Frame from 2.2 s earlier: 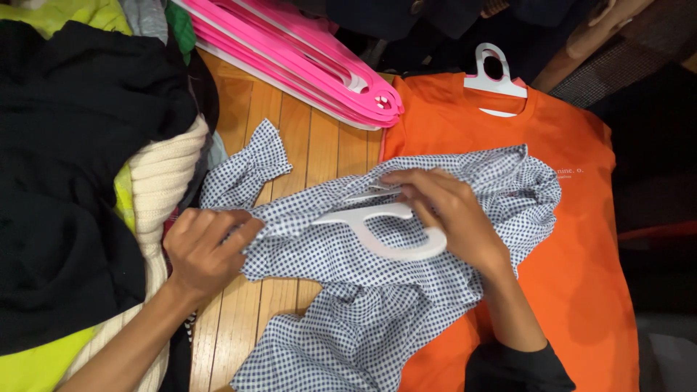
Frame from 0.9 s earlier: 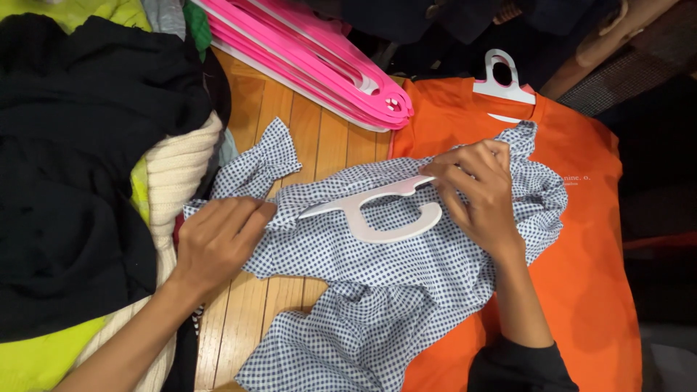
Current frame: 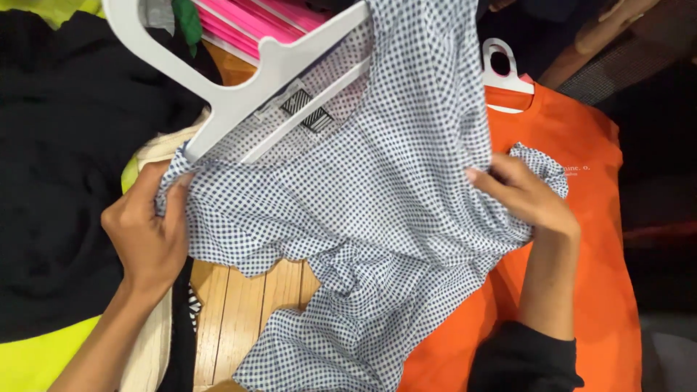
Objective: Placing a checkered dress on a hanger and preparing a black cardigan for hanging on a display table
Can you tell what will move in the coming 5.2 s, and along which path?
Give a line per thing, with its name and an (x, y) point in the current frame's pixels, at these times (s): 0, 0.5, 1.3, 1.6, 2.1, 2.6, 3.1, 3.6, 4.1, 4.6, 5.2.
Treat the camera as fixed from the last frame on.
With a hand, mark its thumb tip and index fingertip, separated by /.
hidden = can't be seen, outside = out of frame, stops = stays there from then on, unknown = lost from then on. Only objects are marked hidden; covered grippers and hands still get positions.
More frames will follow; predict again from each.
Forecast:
blue and white checkered dress: (370, 223) (375, 216) (379, 211) (380, 207) (358, 215) (367, 215) (376, 216) (380, 211) (382, 215) (367, 211) (380, 212)
white plastic hanger: (272, 82) (265, 78) (252, 74) (237, 64) (238, 66) (235, 66) (236, 66) (238, 71) (261, 76) (197, 53) (213, 58)
left hand: (178, 173)/(181, 167) (178, 170)/(182, 158) (168, 167)/(172, 158) (164, 165)/(163, 154) (166, 169)/(168, 167) (165, 170)/(163, 165) (166, 169)/(166, 165) (167, 172)/(167, 171) (169, 175)/(171, 166) (110, 163)/(112, 149) (124, 166)/(129, 157)
right hand: (466, 174)/(454, 174) (492, 180)/(495, 149) (555, 169)/(583, 92) (581, 145)/(576, 142) (494, 190)/(460, 157) (538, 185)/(523, 168) (530, 156)/(516, 160) (633, 148)/(574, 90) (528, 174)/(524, 178) (516, 175)/(523, 118) (586, 116)/(616, 97)

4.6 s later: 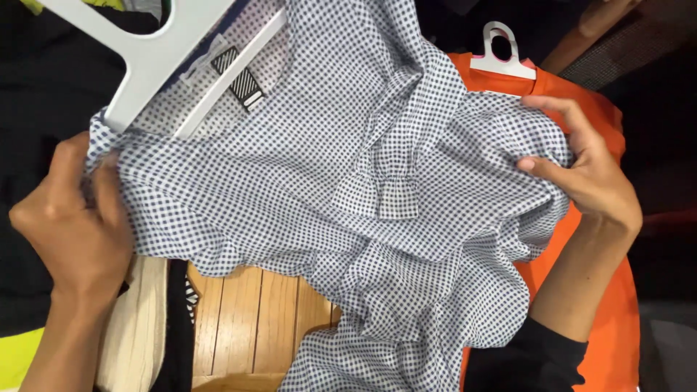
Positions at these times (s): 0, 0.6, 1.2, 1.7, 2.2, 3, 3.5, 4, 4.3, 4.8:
blue and white checkered dress: (365, 201) (378, 202) (395, 208) (328, 210) (316, 207) (440, 250) (594, 298) (517, 221) (520, 180) (514, 126)
white plastic hanger: (185, 38) (202, 43) (247, 73) (248, 70) (225, 66) (309, 100) (604, 186) (592, 107) (567, 79) (536, 42)
left hand: (99, 156)/(100, 141) (113, 158)/(119, 149) (158, 174)/(164, 159) (163, 168)/(169, 158) (134, 165)/(140, 150) (132, 190)/(139, 181) (408, 192)/(377, 161) (486, 115)/(480, 105) (480, 76)/(473, 66) (465, 33)/(455, 26)
right hand: (518, 163)/(525, 104) (591, 101)/(623, 81) (560, 220)/(554, 179) (370, 324)/(402, 237) (418, 327)/(392, 284) (644, 337)/(662, 319) unknown

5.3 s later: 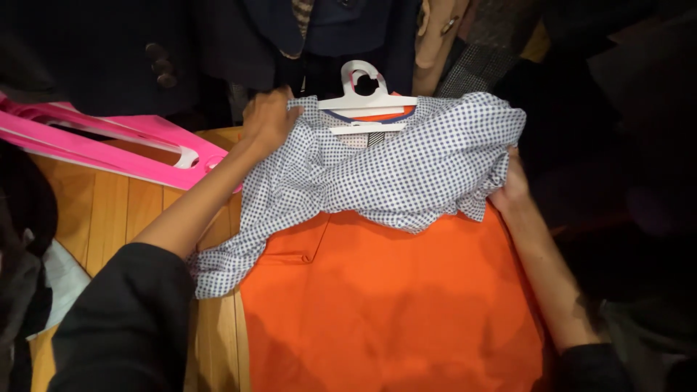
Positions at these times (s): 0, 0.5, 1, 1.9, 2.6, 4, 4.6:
blue and white checkered dress: (376, 174) (383, 180) (385, 262) (379, 289) (378, 302) (379, 339) (391, 386)
white plastic hanger: (367, 102) (365, 118) stops
left hand: (299, 106)/(290, 104) (329, 197)/(323, 205) (309, 272)/(351, 300) (334, 377)/(344, 377) outside outside outside
right hand: (491, 147)/(487, 125) (525, 171)/(514, 157) outside (483, 331)/(475, 330) (537, 387)/(516, 372) outside outside

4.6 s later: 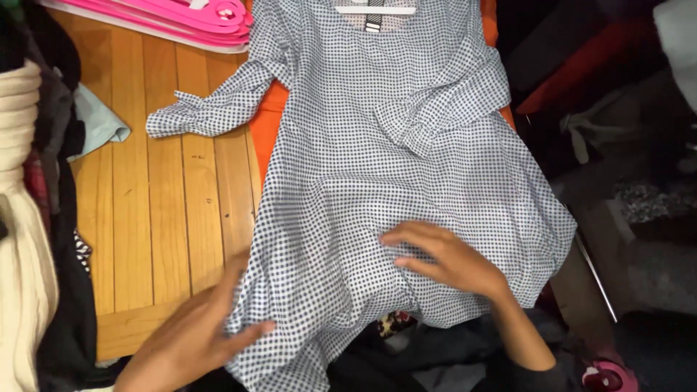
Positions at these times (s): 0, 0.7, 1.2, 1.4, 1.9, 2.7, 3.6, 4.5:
blue and white checkered dress: (392, 174) (402, 173) (397, 168) (393, 168) (396, 168) (395, 167) (386, 172) (379, 168)
left hand: (277, 327)/(247, 244) (303, 254)/(319, 224) (318, 83)/(307, 55) (291, 58)/(251, 16) (304, 144)/(269, 87) (314, 292)/(314, 269) (395, 116)/(400, 106) (376, 139)/(380, 129)
right hand: (395, 265)/(380, 246) (380, 256)/(364, 240) (343, 296)/(355, 283) (354, 298)/(340, 270) (383, 266)/(377, 234) (412, 278)/(396, 262) (471, 146)/(485, 122) (508, 105)/(503, 97)

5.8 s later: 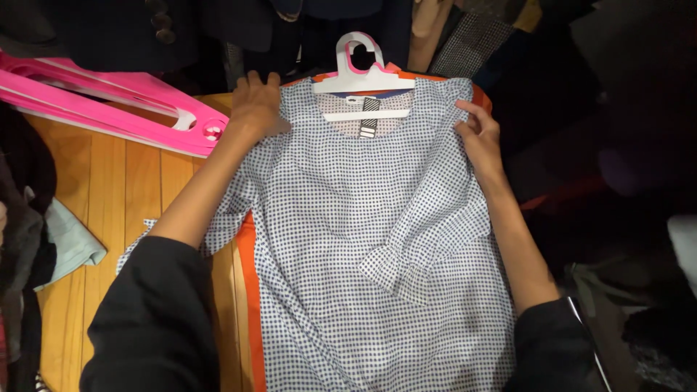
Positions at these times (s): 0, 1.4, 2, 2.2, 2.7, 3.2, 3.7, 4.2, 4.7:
blue and white checkered dress: (370, 245) (372, 240) (379, 253) stops
left hand: (284, 127)/(273, 79) (261, 166)/(248, 129) (170, 257)/(157, 235) (225, 254)/(233, 259) (297, 238)/(286, 203) (304, 196)/(297, 167) (304, 221)/(280, 181) (340, 227)/(316, 189) (336, 248)/(312, 207)
right hand: (453, 123)/(452, 101) (412, 162)/(429, 135) (377, 231)/(386, 195) (380, 228)/(387, 193) (390, 220)/(384, 210) (377, 248)/(386, 246) (408, 210)/(410, 196) (414, 199)/(430, 165) (412, 200)/(426, 166)

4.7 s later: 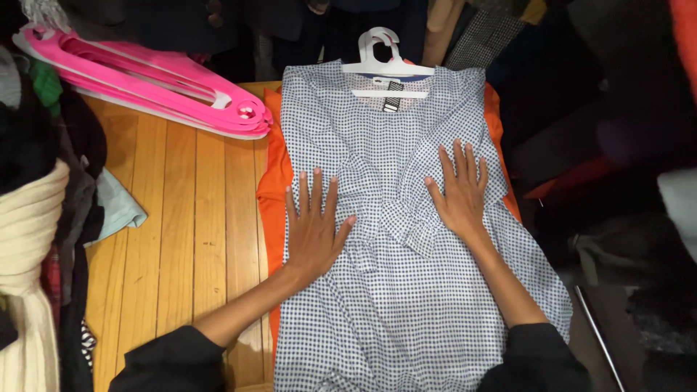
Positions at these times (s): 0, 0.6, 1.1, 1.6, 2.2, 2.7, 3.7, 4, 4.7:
black cardigan: (22, 150) (22, 150) (22, 150) (22, 150) (22, 150) (22, 150) outside outside outside
left hand: (355, 218)/(334, 180) (353, 270)/(335, 222) (329, 209)/(298, 165) (328, 215)/(299, 172) (285, 246)/(260, 194) (146, 253)/(100, 194) outside outside (46, 323)/(57, 310)
right hand: (426, 180)/(441, 149) (423, 185)/(437, 163) (417, 171)/(439, 145) (419, 173)/(438, 147) (405, 172)/(413, 153) (234, 195)/(233, 169) outside outside (93, 192)/(116, 183)

